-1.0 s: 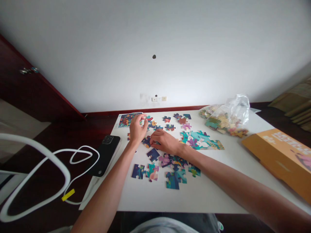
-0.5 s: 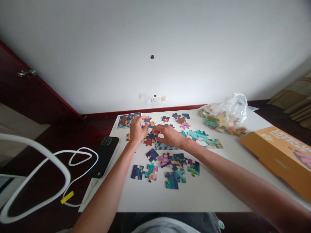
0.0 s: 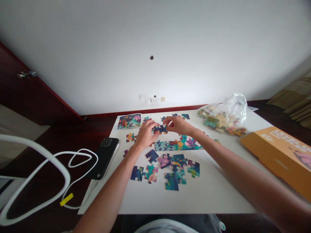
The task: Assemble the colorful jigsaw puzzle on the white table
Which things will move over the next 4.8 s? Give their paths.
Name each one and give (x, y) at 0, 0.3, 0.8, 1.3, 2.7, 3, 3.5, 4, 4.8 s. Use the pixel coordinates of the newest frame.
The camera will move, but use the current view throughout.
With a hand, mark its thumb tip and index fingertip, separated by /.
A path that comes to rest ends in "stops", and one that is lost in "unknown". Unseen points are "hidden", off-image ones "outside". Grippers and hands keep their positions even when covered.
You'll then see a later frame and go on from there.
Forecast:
dark blue patterned puzzle piece: (163, 129) (173, 125) (176, 123) (176, 124) (174, 126) (173, 126) (173, 126) (174, 126) (165, 128)
navy, teal and orange puzzle piece: (169, 129) (169, 129) (169, 129) (168, 131) (167, 128) (167, 127) (167, 128) (168, 128) (160, 128)
left hand: (158, 131)/(160, 126) (163, 136)/(166, 129) (167, 137)/(169, 130) (165, 134)/(168, 126) (158, 131)/(164, 132) (158, 132)/(164, 132) (158, 132)/(166, 131) (158, 132)/(166, 131) (162, 134)/(165, 131)
right hand: (168, 129)/(164, 125) (173, 120)/(171, 121) (177, 124)/(171, 119) (176, 123)/(174, 124) (173, 125)/(170, 126) (171, 128)/(169, 126) (173, 128)/(168, 127) (173, 128)/(169, 128) (156, 116)/(155, 113)

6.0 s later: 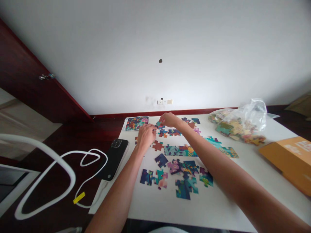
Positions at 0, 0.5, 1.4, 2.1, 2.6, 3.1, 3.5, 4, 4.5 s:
teal, red and navy puzzle piece: (159, 124) (159, 123) (234, 171) (235, 175) stops
dark blue patterned puzzle piece: (176, 133) (176, 133) (176, 133) (182, 131) (184, 131) (180, 129) stops
navy, teal and orange puzzle piece: (170, 132) (170, 132) (170, 132) (174, 132) (177, 131) (175, 130) (173, 129) stops
orange and blue puzzle piece: (163, 133) (163, 133) (165, 133) (172, 139) (180, 135) (180, 135) (176, 138) (176, 136) (175, 135)
left hand: (153, 131)/(158, 130) (153, 131)/(159, 129) (162, 134)/(165, 130) (172, 135)/(174, 127) (168, 137)/(175, 135) (166, 136)/(172, 131) (169, 137)/(175, 133) (175, 141)/(172, 134) (173, 138)/(175, 133)
right hand: (161, 125)/(159, 123) (161, 125)/(157, 121) (232, 168)/(223, 162) (178, 138)/(176, 135) (185, 130)/(180, 128) (182, 129)/(177, 129) (183, 128)/(177, 126) (181, 131)/(176, 129) (181, 131)/(176, 129)

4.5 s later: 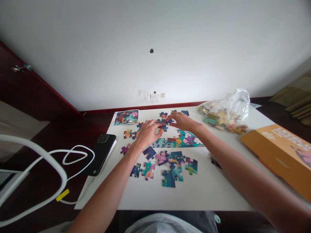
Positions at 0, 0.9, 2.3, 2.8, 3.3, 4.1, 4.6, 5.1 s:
orange and blue puzzle piece: (163, 127) (163, 126) (170, 127) (170, 127) (167, 128) stops
left hand: (162, 131)/(164, 125) (161, 129)/(160, 123) (160, 130)/(161, 124) (160, 130)/(161, 124) (164, 134)/(166, 127) (153, 125)/(157, 123) (157, 130)/(161, 124) (157, 131)/(162, 126)
right hand: (170, 123)/(165, 122) (171, 123)/(165, 120) (174, 130)/(168, 125) (173, 130)/(167, 127) (171, 117)/(166, 113) (172, 121)/(166, 121) (174, 125)/(168, 125) (177, 128)/(172, 129)

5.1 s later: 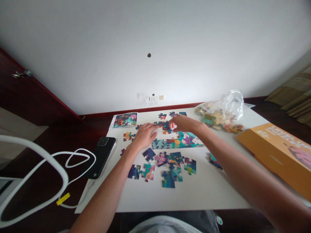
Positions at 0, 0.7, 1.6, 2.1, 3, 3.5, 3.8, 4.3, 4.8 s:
reddish-brown puzzle piece: (146, 141) (146, 141) (147, 132) (152, 129) (158, 126) (160, 130) stops
left hand: (156, 132)/(161, 127) (144, 135)/(145, 129) (149, 137)/(149, 126) (152, 133)/(154, 122) (156, 131)/(157, 126) (157, 133)/(161, 129) (157, 133)/(160, 129) (157, 132)/(160, 129) (145, 122)/(149, 123)
right hand: (176, 130)/(171, 130) (173, 128)/(170, 129) (172, 128)/(170, 129) (172, 128)/(170, 128) (162, 125)/(158, 122) (167, 123)/(163, 121) (167, 124)/(164, 122) (168, 124)/(164, 122) (165, 126)/(164, 122)

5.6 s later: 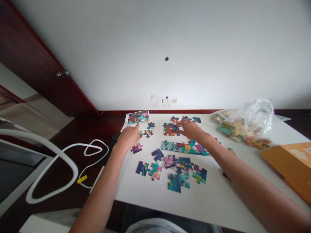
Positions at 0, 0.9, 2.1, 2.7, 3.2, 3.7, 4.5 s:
orange and yellow puzzle piece: (139, 134) (161, 129) (181, 133) (179, 135) (176, 132) (175, 138) (175, 131)
left hand: (138, 136)/(139, 126) (161, 131)/(171, 114) (165, 134)/(172, 131) stops
right hand: (175, 130)/(175, 127) (174, 129)/(170, 123) (182, 130)/(179, 130) (180, 133)/(179, 132) (178, 135)/(172, 129) (176, 135)/(169, 136) (177, 133)/(178, 131)

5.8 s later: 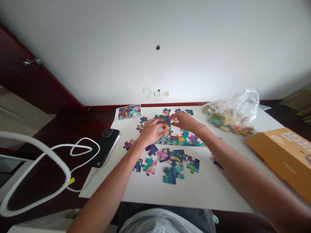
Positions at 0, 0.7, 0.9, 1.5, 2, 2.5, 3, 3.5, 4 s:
red and navy puzzle piece: (167, 111) (167, 111) (167, 111) (168, 107) (197, 113) (215, 133) (238, 157) stops
left hand: (166, 131)/(167, 126) (168, 131)/(169, 129) (163, 129)/(169, 128) (161, 130)/(168, 128) (162, 128)/(167, 125) (160, 126)/(166, 121) (160, 127)/(166, 122) (159, 127)/(166, 121) (149, 117)/(153, 117)
right hand: (173, 123)/(170, 122) (180, 110)/(175, 106) (173, 112)/(168, 107) (167, 106)/(168, 106) (193, 114)/(191, 110) unknown

